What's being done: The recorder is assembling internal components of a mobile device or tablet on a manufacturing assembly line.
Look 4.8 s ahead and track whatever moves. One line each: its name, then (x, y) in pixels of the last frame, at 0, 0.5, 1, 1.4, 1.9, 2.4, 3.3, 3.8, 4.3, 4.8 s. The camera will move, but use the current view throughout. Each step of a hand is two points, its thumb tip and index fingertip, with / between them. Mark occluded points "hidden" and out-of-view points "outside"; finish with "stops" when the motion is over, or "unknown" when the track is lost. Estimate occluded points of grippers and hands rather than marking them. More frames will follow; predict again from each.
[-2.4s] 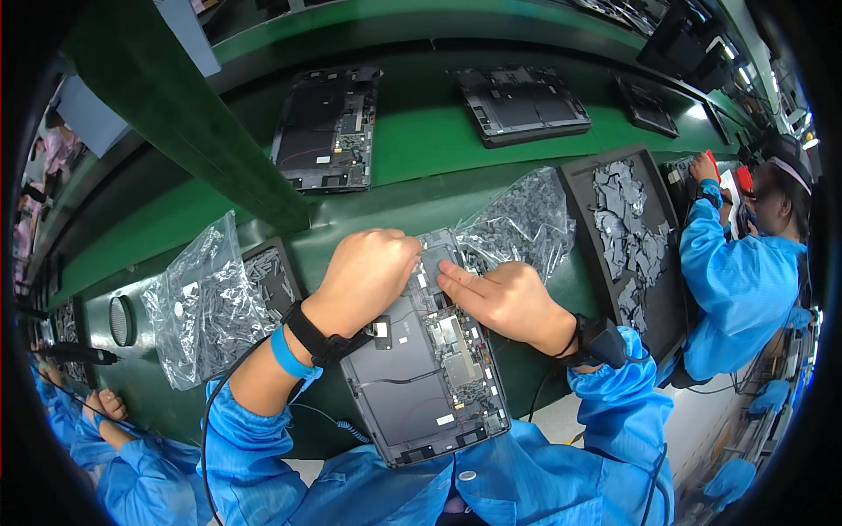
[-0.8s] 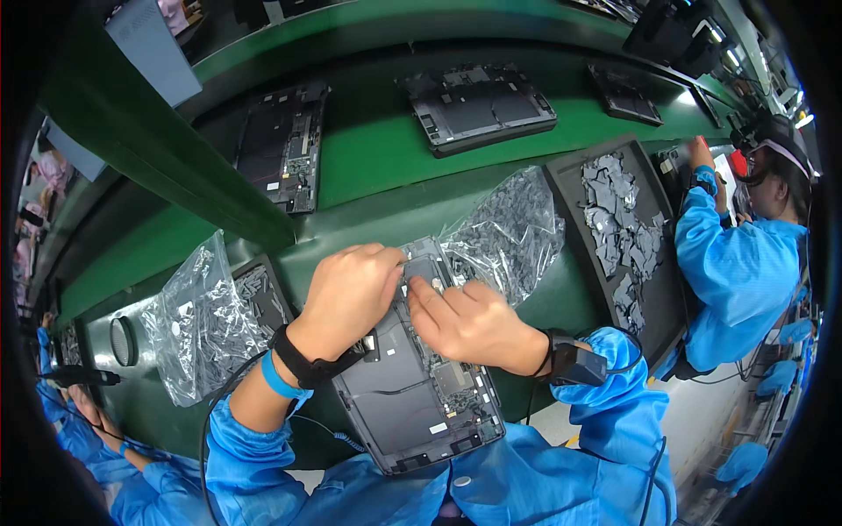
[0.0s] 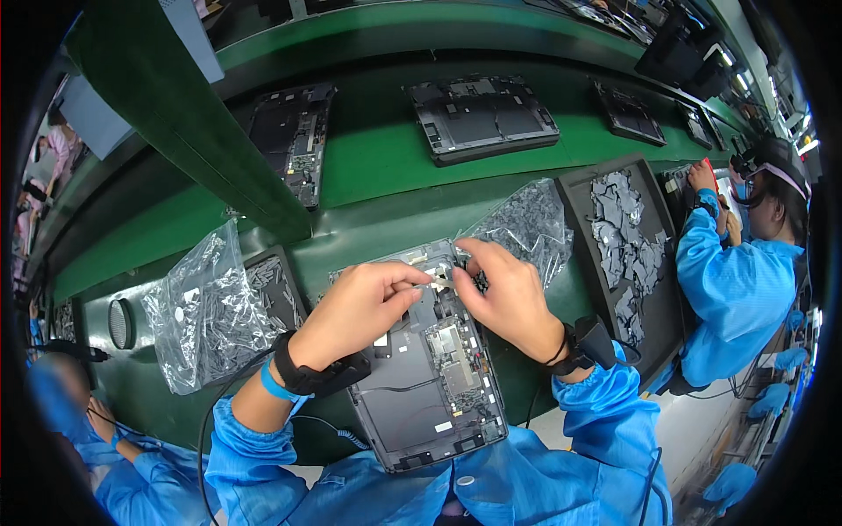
open tablet chassis: (424, 366) (424, 366) (424, 366) (424, 366) (424, 366) (424, 366) (411, 374) (411, 374) (417, 320) (539, 111)
gray plastic cover plate: hidden hidden hidden hidden (436, 280) (440, 275) (442, 275) (440, 277) (435, 188) hidden
left hand: (414, 295)/(425, 280) (416, 295)/(426, 280) (414, 296)/(419, 277) (417, 286)/(409, 273) (405, 264)/(410, 250) (414, 275)/(414, 268) (342, 402)/(324, 361) (371, 402)/(348, 364) (353, 330)/(355, 291) (339, 327)/(347, 309)
right hand: (454, 281)/(460, 248) (457, 265)/(457, 256) (449, 268)/(450, 261) (453, 293)/(447, 277) (464, 314)/(451, 298) (462, 314)/(447, 297) (442, 288)/(445, 251) (466, 365)/(479, 315) (506, 308)/(498, 263) (570, 107)/(562, 97)

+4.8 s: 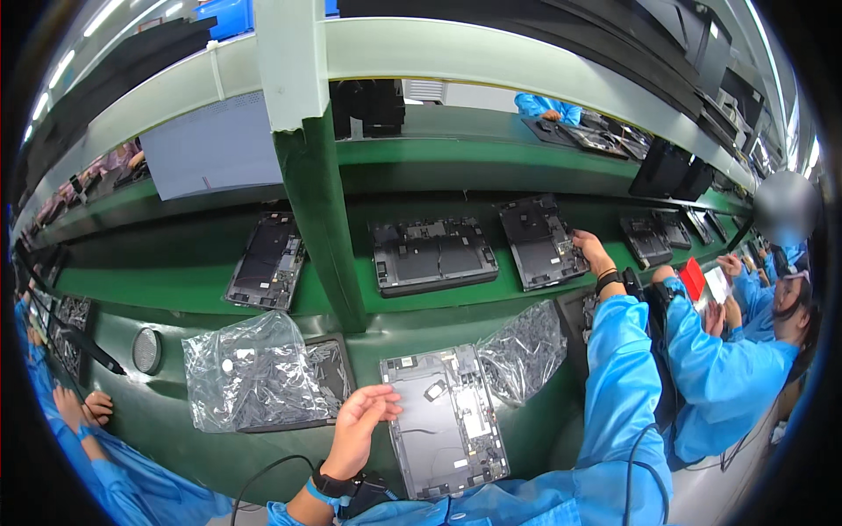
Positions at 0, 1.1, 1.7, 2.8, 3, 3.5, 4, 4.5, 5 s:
open tablet chassis: (542, 243) (476, 252) stops
open tablet chassis: (433, 252) (468, 296) (415, 435) (438, 444) stops
left hand: (380, 402)/(387, 390) (405, 340)/(423, 332) (353, 413)/(360, 400) (447, 410)/(457, 382) (447, 444)/(458, 415) (312, 402)/(312, 397) (323, 399)/(324, 391) (317, 390)/(314, 387) (315, 392)/(314, 384)
right hand: (568, 236)/(562, 228) (523, 314)/(540, 291) (513, 374)/(512, 370) (491, 372)/(491, 366) (487, 373)/(488, 368) (507, 369)/(508, 367) (501, 369)/(498, 363) (475, 370)/(474, 362) (474, 378)/(469, 362)

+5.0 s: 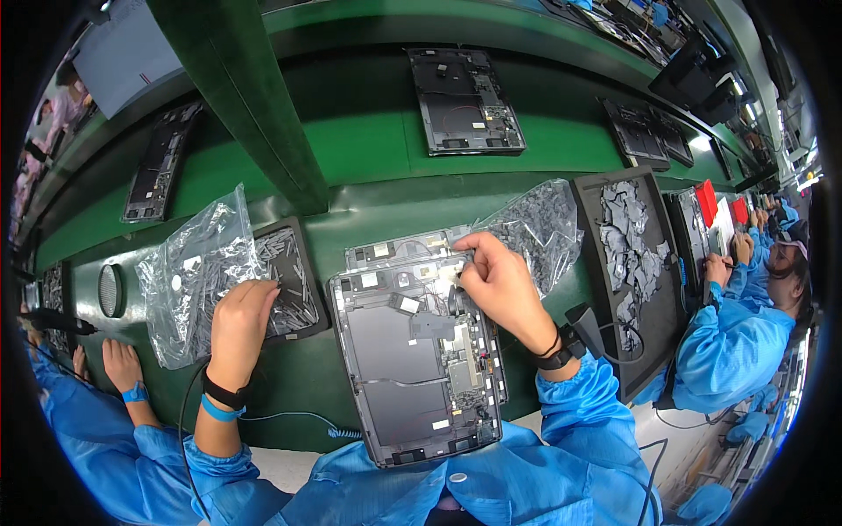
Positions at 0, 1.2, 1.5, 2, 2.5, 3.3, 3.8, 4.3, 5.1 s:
small gray button strip: hidden hidden hidden (422, 323) (380, 323) (391, 331) (421, 312) (442, 297) (452, 249)
left hand: (272, 296)/(270, 286) (413, 335)/(421, 315) (417, 327)/(421, 309) (414, 333)/(413, 321) (376, 339)/(369, 331) (387, 341)/(383, 337) (407, 321)/(402, 314) (439, 307)/(426, 293) (430, 257)/(430, 255)
right hand: (467, 272)/(462, 250) (473, 269)/(462, 249) (467, 270)/(458, 247) (472, 279)/(467, 250) (481, 269)/(468, 240) (472, 264)/(468, 245) (481, 268)/(476, 251) (463, 290)/(455, 280) (480, 264)/(475, 254)

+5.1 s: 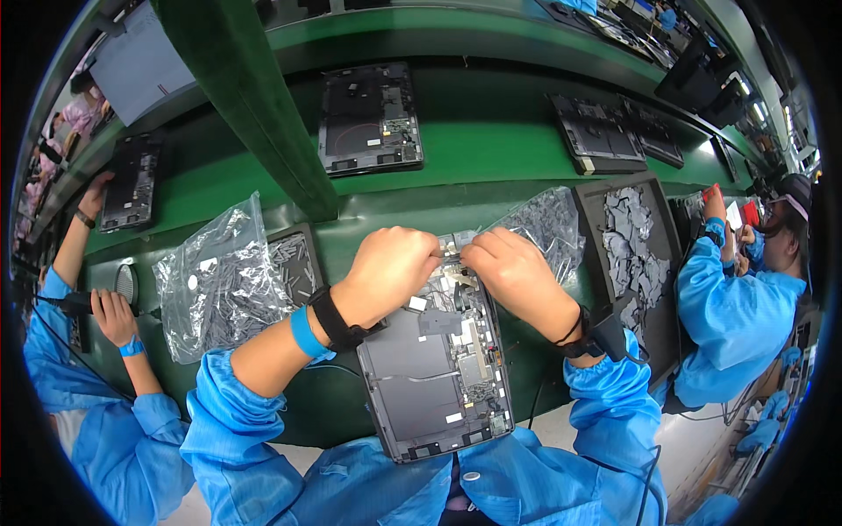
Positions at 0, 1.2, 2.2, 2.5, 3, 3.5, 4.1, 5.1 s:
open tablet chassis: (430, 362) (430, 362) (430, 362) (430, 362) (430, 362) (430, 362) (430, 362) (447, 363)
gray plastic cover plate: (439, 322) (439, 322) (439, 322) (439, 322) (449, 325) (466, 311) (466, 269) (468, 272)
left hand: (430, 262)/(431, 260) (425, 269)/(420, 269) (431, 267)/(423, 266) (436, 291)/(440, 273) (437, 339)/(447, 309) (463, 303)/(469, 291) (444, 266)/(441, 260) (397, 326)/(406, 285)
right hand: (477, 268)/(471, 258) (470, 266)/(474, 263) (470, 273)/(472, 262) (460, 327)/(466, 307) (468, 332)/(469, 312) (494, 328)/(482, 322) (485, 302)/(477, 287) (500, 301)/(480, 271)

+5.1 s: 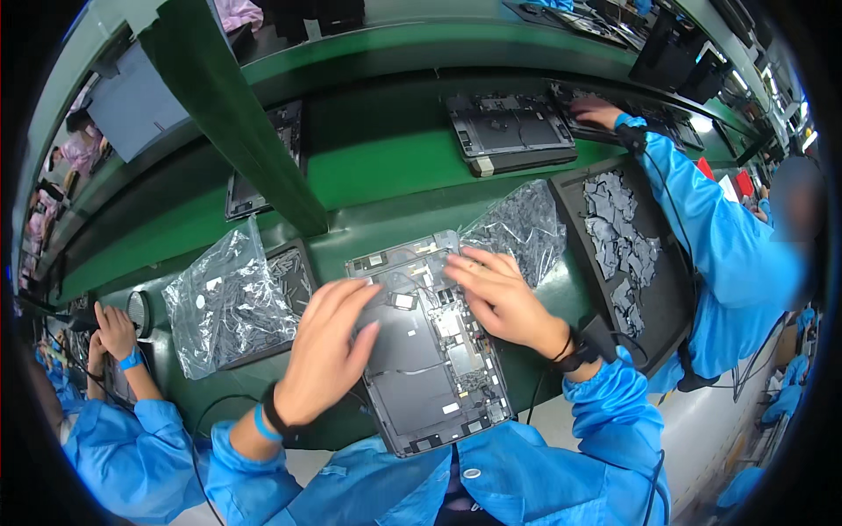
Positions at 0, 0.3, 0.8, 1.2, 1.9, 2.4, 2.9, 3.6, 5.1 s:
open tablet chassis: (432, 358) (419, 353) (401, 315) (370, 132) (314, 130) stops
open tablet chassis: (508, 128) (508, 128) (508, 128) (508, 128) (479, 128) (479, 113) (423, 260) (420, 346) (420, 346)
gray plastic cover plate: (442, 270) (443, 269) (443, 217) hidden hidden hidden hidden hidden hidden
gray plastic cover plate: hidden hidden hidden hidden hidden hidden (356, 161) (431, 271) (431, 271)
left hand: (374, 325)/(378, 287) (379, 396)/(349, 353) (364, 356)/(338, 305) (376, 332)/(372, 298) (372, 333)/(380, 320) (376, 290)/(382, 272) (331, 273)/(334, 246) (344, 327)/(331, 306) (306, 305)/(303, 296)
right hand: (475, 295)/(452, 268) (473, 347)/(475, 312) (484, 345)/(492, 291) (443, 131)/(436, 110) (519, 122)/(541, 120) (539, 104)/(545, 98) (565, 259)/(563, 233) (489, 272)/(491, 266) (460, 256)/(455, 241)

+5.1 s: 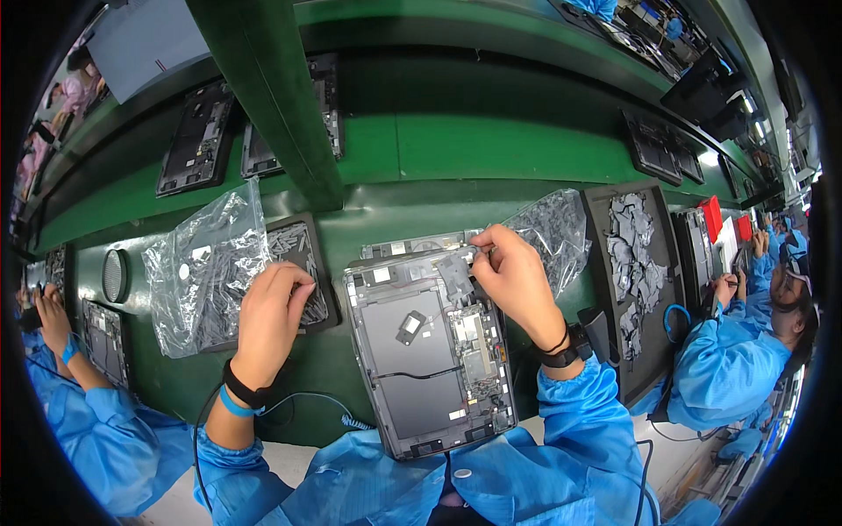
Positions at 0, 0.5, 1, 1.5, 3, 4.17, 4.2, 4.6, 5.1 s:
gray plastic cover plate: (454, 275) (453, 278) (459, 289) (460, 299) stops
small gray button strip: hidden (422, 279) (440, 273) (465, 258) hidden hidden hidden hidden (453, 275)
left hand: (308, 292)/(307, 282) (401, 289)/(415, 266) (429, 280)/(430, 260) (450, 271)/(460, 244) (289, 291)/(290, 283) (313, 282)/(313, 274) (312, 282)/(311, 273) (297, 270)/(298, 263) (424, 289)/(427, 274)
right hand: (482, 259)/(480, 243) (477, 281)/(469, 255) (478, 319)/(467, 297) (474, 271)/(476, 259) (467, 242)/(468, 238) (475, 253)/(466, 243) (475, 252)/(467, 243) (488, 247)/(477, 243) (476, 277)/(479, 265)

